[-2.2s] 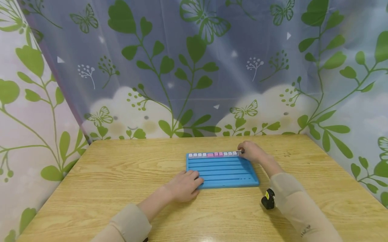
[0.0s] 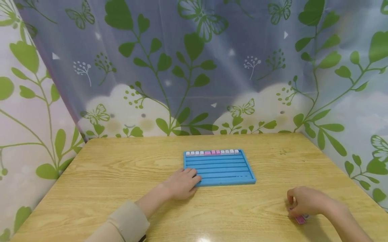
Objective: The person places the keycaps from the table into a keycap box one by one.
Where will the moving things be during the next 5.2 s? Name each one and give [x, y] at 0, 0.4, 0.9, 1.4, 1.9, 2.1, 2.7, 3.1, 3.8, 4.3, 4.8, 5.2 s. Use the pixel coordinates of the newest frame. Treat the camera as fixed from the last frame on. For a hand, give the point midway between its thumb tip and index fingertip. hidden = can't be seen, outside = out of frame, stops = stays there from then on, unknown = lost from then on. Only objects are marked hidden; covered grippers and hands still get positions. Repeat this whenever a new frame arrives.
long pink keycap: [299, 218] [299, 217] [283, 194] [260, 172] [249, 165] [244, 164] [230, 162] [219, 159] [211, 159] [206, 159] [201, 155] [197, 155]
right hand: [284, 206] [285, 205] [272, 192] [254, 168] [246, 163] [242, 162] [228, 160] [216, 156] [206, 155] [201, 155] [197, 154] [196, 154]

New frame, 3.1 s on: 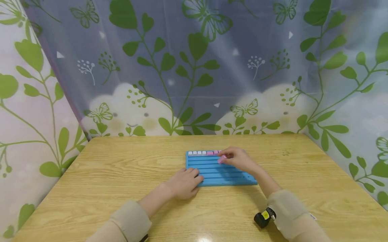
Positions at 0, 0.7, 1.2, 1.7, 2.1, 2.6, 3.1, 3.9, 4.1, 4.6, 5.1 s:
long pink keycap: [222, 159] [214, 159] [208, 159] [203, 155] [199, 155] [195, 155] stops
right hand: [219, 156] [209, 155] [204, 155] [200, 154] [198, 154] [195, 153] stops

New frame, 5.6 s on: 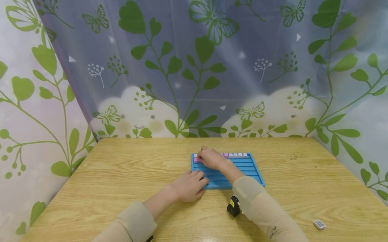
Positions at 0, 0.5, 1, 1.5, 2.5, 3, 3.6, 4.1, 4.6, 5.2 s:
small white keycap: [319, 225] [319, 225] [319, 225] [319, 225] [319, 225] [319, 225] [314, 218] [304, 207] [291, 194] [266, 177]
right hand: [198, 157] [198, 157] [202, 155] [220, 160] [279, 190] [303, 210] [307, 212] [297, 204] [283, 193] [260, 175]

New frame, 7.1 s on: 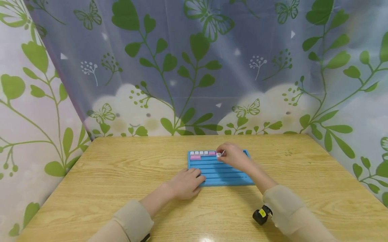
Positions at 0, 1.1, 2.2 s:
small white keycap: [219, 155] [204, 157] [204, 157]
right hand: [216, 155] [203, 155] [203, 155]

